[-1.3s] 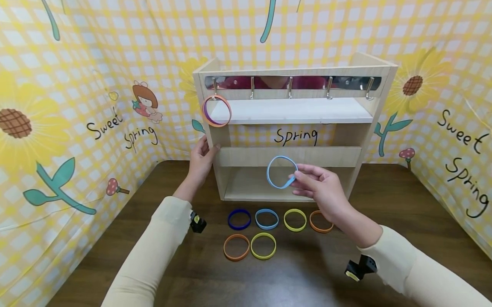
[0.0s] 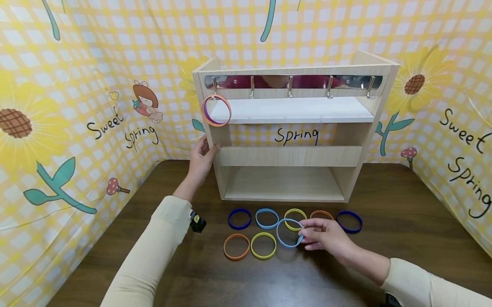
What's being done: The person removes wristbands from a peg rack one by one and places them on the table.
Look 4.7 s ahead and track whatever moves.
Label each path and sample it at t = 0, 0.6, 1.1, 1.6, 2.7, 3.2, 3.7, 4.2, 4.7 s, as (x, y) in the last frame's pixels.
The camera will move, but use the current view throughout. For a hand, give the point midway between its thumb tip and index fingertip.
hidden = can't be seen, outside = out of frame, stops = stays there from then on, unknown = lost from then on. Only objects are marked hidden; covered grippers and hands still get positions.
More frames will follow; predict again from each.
light blue wristband: (290, 233) (292, 242) (291, 245) stops
right hand: (291, 227) (293, 234) (292, 237) (291, 238) (291, 239) (287, 221) (266, 193) (246, 164) (229, 138)

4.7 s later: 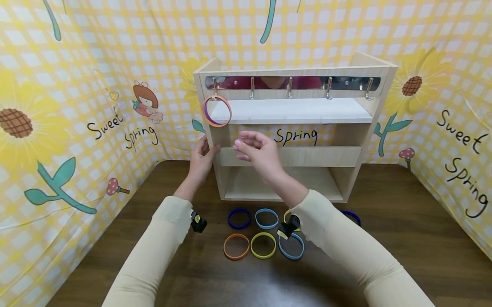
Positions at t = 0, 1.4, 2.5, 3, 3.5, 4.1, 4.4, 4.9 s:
orange wristband: (217, 111) (215, 111) (212, 109) (219, 120) (243, 139) (268, 164) (277, 176) (296, 191)
right hand: (230, 138) (218, 119) (218, 113) (226, 123) (248, 141) (273, 162) (280, 174) (298, 188)

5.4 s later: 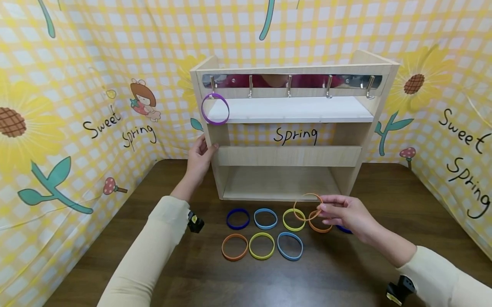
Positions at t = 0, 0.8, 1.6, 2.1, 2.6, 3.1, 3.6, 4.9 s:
orange wristband: (307, 207) (319, 233) (321, 247) (320, 249) (320, 249) (319, 249) (317, 252) (317, 252)
right hand: (309, 203) (319, 229) (320, 241) (319, 243) (319, 243) (320, 241) (310, 221) (259, 168)

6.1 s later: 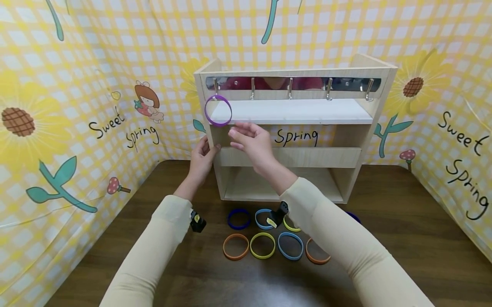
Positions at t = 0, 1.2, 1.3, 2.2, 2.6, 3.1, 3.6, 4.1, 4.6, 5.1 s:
purple wristband: (218, 111) (217, 111) (217, 111) (215, 106) (226, 118) (254, 145) (285, 169) (311, 185) (333, 204) (347, 224)
right hand: (225, 128) (219, 120) (219, 119) (219, 114) (231, 123) (260, 145) (289, 166) (313, 184) (336, 202) (349, 220)

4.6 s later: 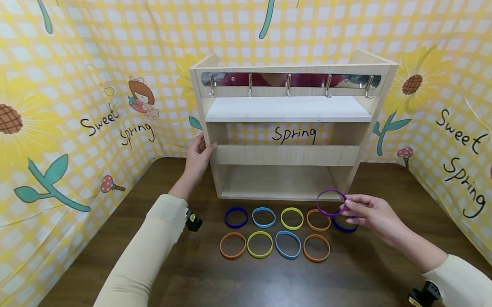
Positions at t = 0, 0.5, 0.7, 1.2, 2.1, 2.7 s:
purple wristband: (331, 203) (345, 223) (346, 231) (349, 242) stops
right hand: (334, 201) (347, 219) (349, 226) (351, 236) stops

